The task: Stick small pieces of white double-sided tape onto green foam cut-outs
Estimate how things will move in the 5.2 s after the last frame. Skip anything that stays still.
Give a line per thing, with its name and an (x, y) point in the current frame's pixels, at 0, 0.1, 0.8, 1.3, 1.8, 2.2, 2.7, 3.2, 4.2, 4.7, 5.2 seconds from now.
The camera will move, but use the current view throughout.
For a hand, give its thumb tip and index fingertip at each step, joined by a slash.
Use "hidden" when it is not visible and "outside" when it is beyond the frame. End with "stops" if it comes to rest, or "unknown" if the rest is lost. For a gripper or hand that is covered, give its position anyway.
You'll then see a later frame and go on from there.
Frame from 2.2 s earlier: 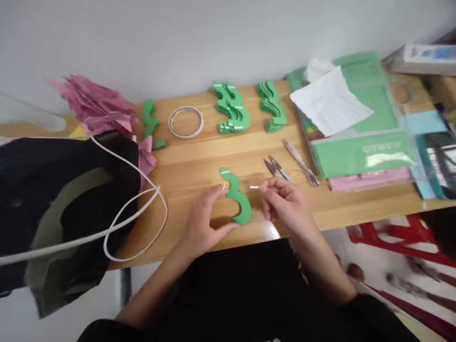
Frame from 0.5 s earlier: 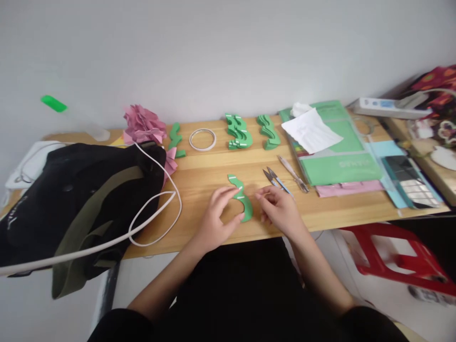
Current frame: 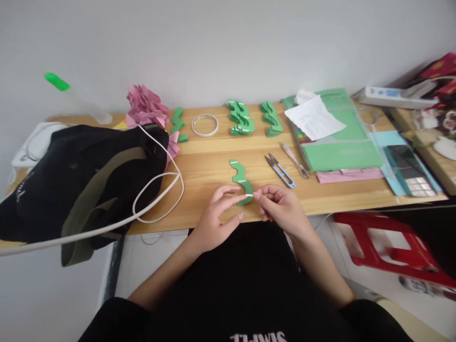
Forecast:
green wavy foam cut-out: (243, 181) (243, 181) (243, 181) (242, 180) (243, 183) (244, 157) (242, 116) stops
green wavy foam cut-out: hidden hidden hidden hidden hidden hidden hidden hidden (215, 75) (243, 146) (243, 151)
green wavy foam cut-out: hidden hidden hidden hidden hidden hidden hidden hidden (212, 86) (246, 138) (252, 140)
small white tape piece: (242, 181) (242, 181) (242, 181) (242, 181) (242, 181) (243, 153) hidden hidden hidden hidden hidden
small white tape piece: (249, 195) (249, 199) (241, 203) (240, 203) (241, 205) (237, 176) hidden hidden hidden hidden hidden
left hand: (240, 212)/(248, 197) (233, 210)/(240, 197) (230, 213)/(237, 206) (233, 213)/(239, 205) (240, 206)/(241, 198) (238, 181)/(236, 165) (199, 147)/(194, 139) (180, 138)/(182, 137) (202, 131)/(196, 126) (234, 189)/(230, 182) (241, 189)/(237, 184)
right hand: (252, 193)/(257, 200) (250, 197)/(256, 204) (245, 201)/(248, 207) (241, 203)/(253, 209) (259, 185)/(267, 194) (250, 165)/(253, 172) (254, 119)/(255, 124) (268, 152)/(269, 158) (277, 172)/(277, 174) (242, 172)/(241, 188) (239, 168)/(250, 185)

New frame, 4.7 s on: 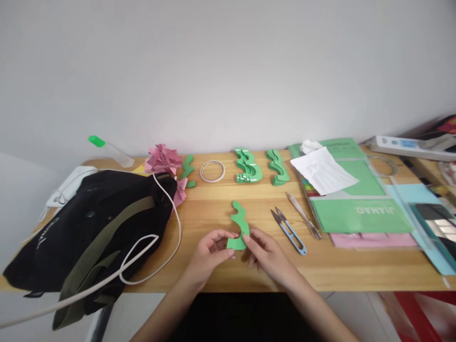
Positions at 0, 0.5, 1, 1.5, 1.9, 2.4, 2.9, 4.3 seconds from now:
green wavy foam cut-out: (239, 226) (238, 236) (227, 230) (229, 224) (210, 223) (208, 230) stops
green wavy foam cut-out: (242, 225) (247, 232) (240, 222) (248, 221) (251, 226) (247, 224) stops
white double-sided tape roll: (212, 171) (212, 171) (212, 171) (212, 171) (212, 171) (213, 171) (238, 189) (237, 257)
left hand: (234, 252)/(231, 241) (241, 252)/(238, 243) (231, 252)/(226, 238) (226, 246)/(221, 237) (211, 249)/(205, 234) (213, 182)/(216, 183) (238, 202)/(237, 201) (250, 244)/(252, 245)
right hand: (242, 235)/(243, 247) (239, 234)/(251, 249) (238, 234)/(239, 238) (244, 231)/(252, 246) (252, 234)/(251, 233) (260, 227)/(255, 223) (260, 210)/(254, 195) (262, 220)/(264, 229)

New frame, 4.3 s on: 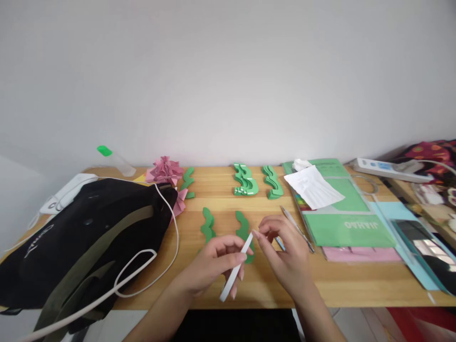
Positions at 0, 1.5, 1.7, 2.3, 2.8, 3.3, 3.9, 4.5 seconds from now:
white double-sided tape roll: (236, 267) (221, 236) (217, 206) (216, 202) (225, 206) stops
blue-handled thread snips: (280, 243) (291, 223) (281, 203) (250, 209) stops
left hand: (248, 253)/(250, 255) (232, 223)/(231, 229) (227, 201)/(224, 205) (225, 199)/(223, 207) (234, 207)/(229, 215) stops
right hand: (259, 230)/(262, 238) (290, 224)/(285, 230) (286, 197)/(270, 204) (252, 203)/(247, 218) (251, 206)/(247, 221) stops

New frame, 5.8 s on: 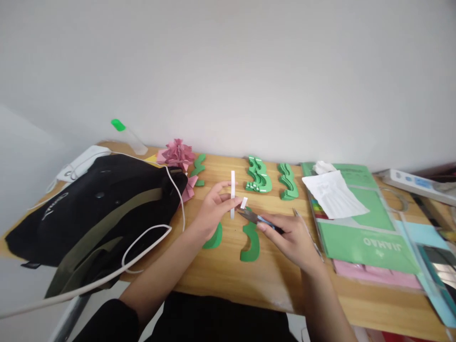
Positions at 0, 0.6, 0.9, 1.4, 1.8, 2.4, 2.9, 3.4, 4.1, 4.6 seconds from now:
white double-sided tape roll: (232, 197) (143, 244) (117, 262) (150, 341) (157, 310) (147, 232) (161, 269) (171, 305) (160, 296) (133, 283)
blue-handled thread snips: (260, 220) (277, 220) (272, 228) (262, 245) stops
black bag with olive straps: (103, 215) (103, 215) (103, 215) (97, 222) (86, 224) (92, 220) (101, 220) (90, 225) (42, 218) (69, 220)
small white tape piece: (244, 202) (160, 258) (131, 289) outside outside hidden hidden (178, 334) hidden hidden
left hand: (246, 200)/(237, 186) (149, 255)/(149, 228) (116, 289)/(125, 257) outside (160, 338)/(170, 310) (158, 234)/(154, 228) (167, 275)/(171, 266) (176, 322)/(183, 313) (162, 322)/(169, 311) (124, 307)/(138, 299)
right hand: (259, 225)/(254, 225) (275, 220)/(278, 228) (269, 225)/(271, 229) (140, 217)/(145, 192) (126, 200)/(127, 184) (166, 170)/(165, 168) (171, 179)/(173, 166) (174, 222)/(136, 221) (16, 182)/(32, 188) (57, 194)/(89, 182)

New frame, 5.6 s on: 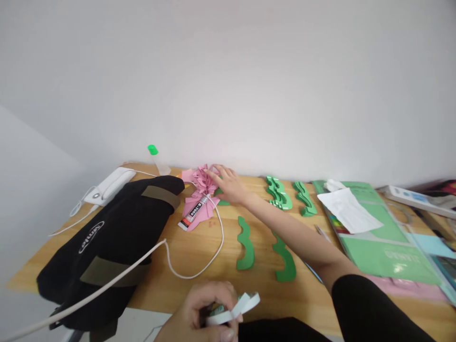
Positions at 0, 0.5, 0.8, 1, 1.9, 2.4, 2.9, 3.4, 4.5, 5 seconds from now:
white double-sided tape roll: (230, 310) (242, 302) (246, 296) (249, 291) (272, 281) (266, 287) (259, 288) (257, 287) stops
pink paper flower ornament: (204, 180) (201, 172) (203, 171) (204, 172) (207, 174) (209, 168) (202, 170) (204, 175) (204, 171) (202, 169)
small white tape piece: hidden hidden hidden hidden (274, 309) (267, 317) (260, 319) (256, 317) (257, 314) (257, 313)
left hand: (233, 340)/(237, 327) (244, 332)/(245, 316) (248, 324)/(251, 307) (251, 319)/(253, 303) (276, 298)/(267, 286) (270, 305)/(261, 291) (261, 306)/(254, 292) (259, 304)/(252, 290) stops
right hand: (219, 194)/(207, 172) (210, 170)/(208, 167) (215, 169)/(211, 171) (216, 169)/(211, 172) (215, 180)/(215, 176) (213, 180)/(215, 180) (206, 179)/(207, 176) (214, 172)/(214, 167) (210, 174)/(212, 178) (210, 173)/(209, 174)

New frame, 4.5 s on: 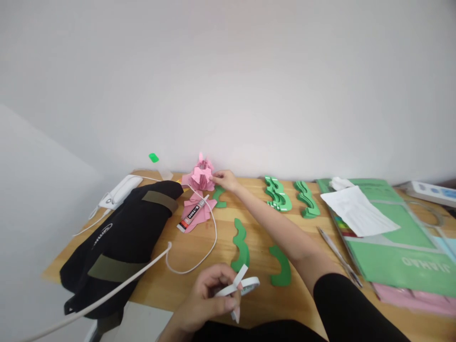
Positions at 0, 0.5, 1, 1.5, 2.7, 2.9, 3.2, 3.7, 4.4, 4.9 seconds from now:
white double-sided tape roll: (237, 288) (239, 287) (239, 278) (259, 245) (272, 231) (274, 231) (276, 228) (277, 228) (280, 239) (281, 242)
blue-handled thread snips: hidden hidden hidden hidden (323, 273) (323, 273) (314, 268) (306, 265) (324, 273) (320, 297)
small white tape piece: (234, 315) (236, 315) (235, 301) hidden hidden (292, 242) (292, 239) (293, 237) (299, 246) (303, 251)
left hand: (236, 303)/(235, 290) (236, 303)/(237, 291) (237, 289)/(237, 278) (264, 240)/(260, 227) (288, 242)/(279, 222) (292, 244)/(282, 222) (296, 242)/(283, 222) (292, 238)/(281, 221) (304, 250)/(283, 230) (311, 258)/(284, 231)
right hand: (207, 177)/(209, 181) (207, 176)/(206, 177) (218, 180)/(213, 175) (274, 222)/(263, 223) (294, 235)/(296, 243) (298, 236)/(297, 245) (302, 240)/(288, 239) (317, 276)/(313, 265) (337, 279)/(312, 281) (328, 292)/(308, 306)

